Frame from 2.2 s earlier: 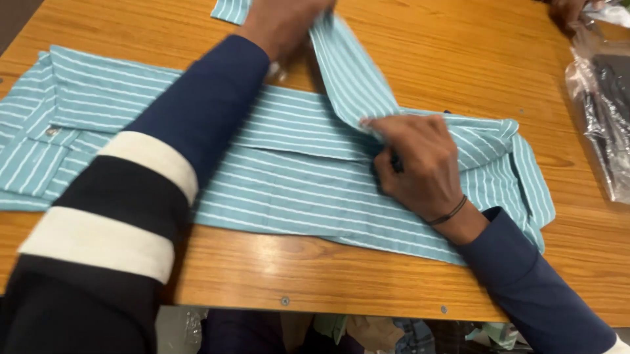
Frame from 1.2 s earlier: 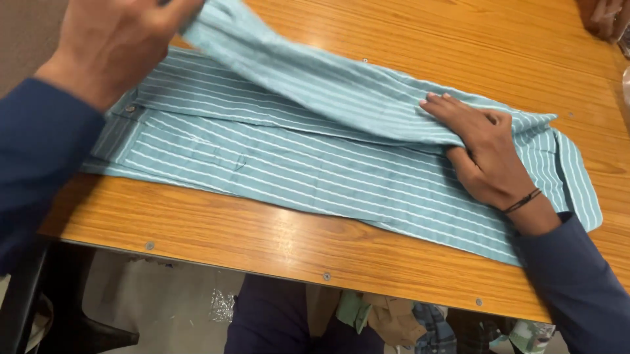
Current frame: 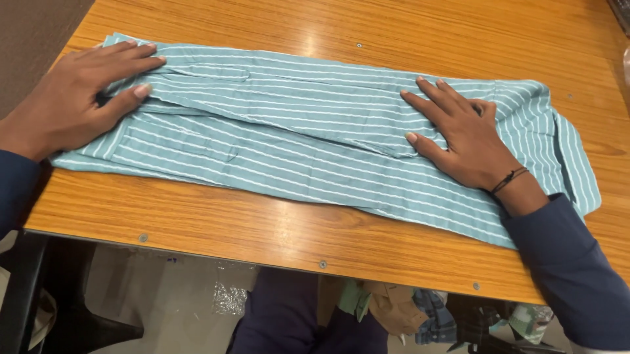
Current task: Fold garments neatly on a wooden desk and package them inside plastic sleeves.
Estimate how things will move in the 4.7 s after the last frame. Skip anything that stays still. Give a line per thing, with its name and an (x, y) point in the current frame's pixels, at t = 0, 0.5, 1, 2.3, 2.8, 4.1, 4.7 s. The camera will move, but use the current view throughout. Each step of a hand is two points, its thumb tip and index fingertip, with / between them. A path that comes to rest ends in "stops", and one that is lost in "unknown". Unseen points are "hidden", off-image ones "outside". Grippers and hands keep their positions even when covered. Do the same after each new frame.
light blue striped shirt: (325, 136) (323, 128) (326, 127) (340, 85) (379, 77) (388, 106) (386, 90)
left hand: (145, 97)/(150, 63) (144, 89)/(147, 57) (145, 89)/(145, 57) (206, 193)/(208, 163) (251, 245)/(270, 228) (313, 66)/(291, 105) (326, 68)/(327, 39)
right hand: (411, 140)/(406, 96) (396, 127)/(392, 84) (405, 128)/(399, 84) (349, 38)/(349, 3) (387, 218)/(362, 177) (439, 134)/(435, 135) (430, 105)/(457, 68)

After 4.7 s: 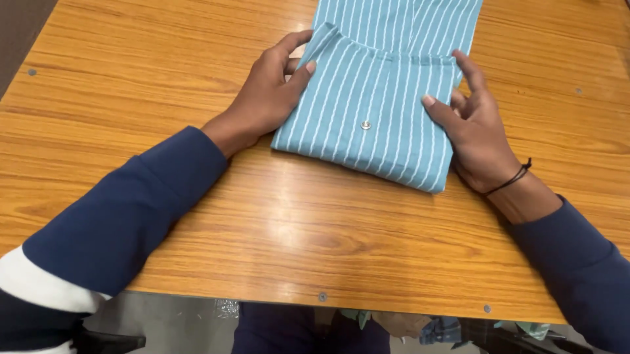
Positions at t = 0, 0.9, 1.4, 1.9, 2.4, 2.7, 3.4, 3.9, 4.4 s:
light blue striped shirt: (379, 88) (383, 78) (382, 74) (386, 66) (379, 57) (377, 67) (389, 70) (394, 80) (377, 77)
left hand: (314, 66)/(315, 33) (351, 111)/(355, 61) (352, 185)/(372, 105) (329, 155)/(359, 116) (312, 81)/(315, 68) (323, 92)/(320, 75) (331, 114)/(326, 109) (334, 90)/(329, 103) (331, 78)/(302, 1)
right hand: (426, 104)/(454, 63) (389, 158)/(394, 96) (364, 185)/(378, 109) (385, 160)/(391, 134) (390, 153)/(420, 76) (402, 144)/(399, 113) (453, 139)/(448, 134) (422, 151)/(431, 111) (430, 103)/(445, 58)

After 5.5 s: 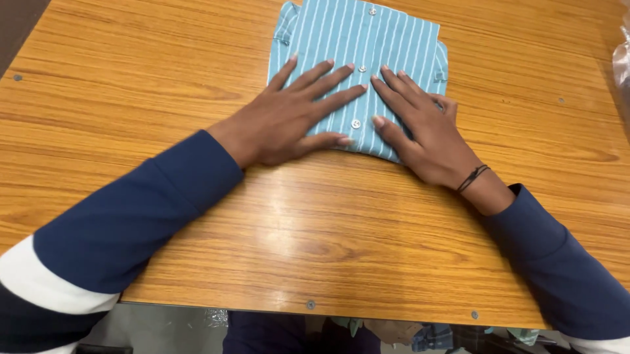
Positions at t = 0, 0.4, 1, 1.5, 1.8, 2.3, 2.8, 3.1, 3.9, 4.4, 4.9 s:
light blue striped shirt: (360, 74) (346, 63) (338, 61) (338, 57) (340, 54) (338, 55) (345, 50) (362, 76) (342, 68) stops
left hand: (346, 139)/(364, 86) (254, 64)/(277, 40) (258, 66)/(262, 52) (286, 97)/(281, 82) (286, 91)/(281, 78) (259, 65)/(272, 58) (281, 96)/(295, 82) (337, 151)/(349, 112) (308, 96)/(322, 72) (307, 106)/(322, 82) (308, 113)/(322, 88)
right hand: (377, 126)/(375, 81) (418, 99)/(409, 66) (418, 99)/(402, 89) (389, 122)/(392, 100) (400, 105)/(403, 94) (393, 120)/(387, 91) (412, 104)/(402, 89) (469, 91)/(455, 61) (187, 327)/(185, 309) (186, 308)/(176, 292) unknown

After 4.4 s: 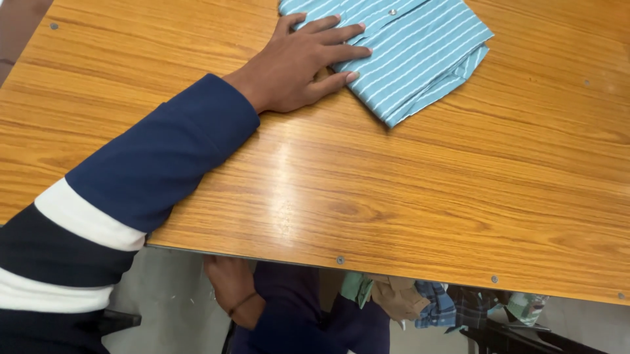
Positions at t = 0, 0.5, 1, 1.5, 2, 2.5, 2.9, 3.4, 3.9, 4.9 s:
light blue striped shirt: (394, 39) (394, 39) (394, 39) (394, 39) (394, 39) (394, 39) (394, 39) (394, 39) (400, 34) (406, 42)
clear plastic sleeve: hidden hidden (394, 109) (389, 82) (389, 68) (393, 67) (389, 59) (356, 29) outside outside
left hand: (352, 76)/(367, 53) (353, 82)/(366, 60) outside (329, 51)/(335, 11) (319, 33)/(322, 6) (318, 35)/(321, 8) (318, 17)/outside unknown

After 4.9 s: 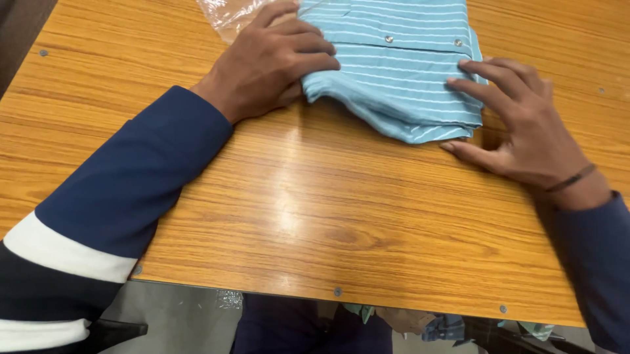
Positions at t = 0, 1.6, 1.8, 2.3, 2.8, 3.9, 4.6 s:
light blue striped shirt: (391, 61) (387, 85) (389, 90) (442, 44) (380, 52) (427, 71) (483, 47)
clear plastic sleeve: (246, 12) (281, 14) (280, 16) (307, 26) (296, 17) (444, 18) (507, 21)
left hand: (322, 79)/(333, 64) outside (249, 16)/(239, 4) (284, 16)/(277, 17) outside/(272, 16) (383, 89)/outside (356, 65)/(406, 49)
right hand: (445, 149)/(452, 84) (411, 124)/(419, 68) (412, 130)/(419, 84) (455, 91)/(482, 73) (404, 109)/(430, 98) (421, 93)/(430, 68) (485, 52)/(482, 26)

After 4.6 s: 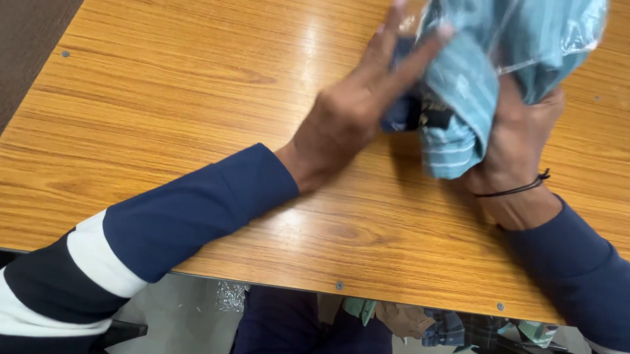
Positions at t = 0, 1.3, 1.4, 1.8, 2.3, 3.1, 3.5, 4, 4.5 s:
light blue striped shirt: (492, 54) (439, 70) (437, 69) (430, 69) (408, 68) (404, 60) (383, 63) (383, 57) (373, 49)
clear plastic sleeve: (517, 29) (442, 50) (442, 50) (424, 36) (414, 32) (397, 33) (377, 33) (375, 37) (364, 34)
left hand: (368, 69)/(418, 54) (388, 71)/(383, 3) (388, 85)/(384, 19) (389, 118)/(408, 82) (355, 105)/(395, 61) (385, 80)/(388, 66) (381, 88)/(390, 75) (390, 167)/(369, 161) (398, 168)/(372, 146)
right hand: (494, 59)/(491, 34) (461, 66)/(490, 28) (474, 56)/(485, 26) (463, 85)/(481, 57) (466, 90)/(454, 79) (393, 137)/(387, 103) (394, 80)/(416, 33) (375, 71)/(383, 22) (359, 47)/outside

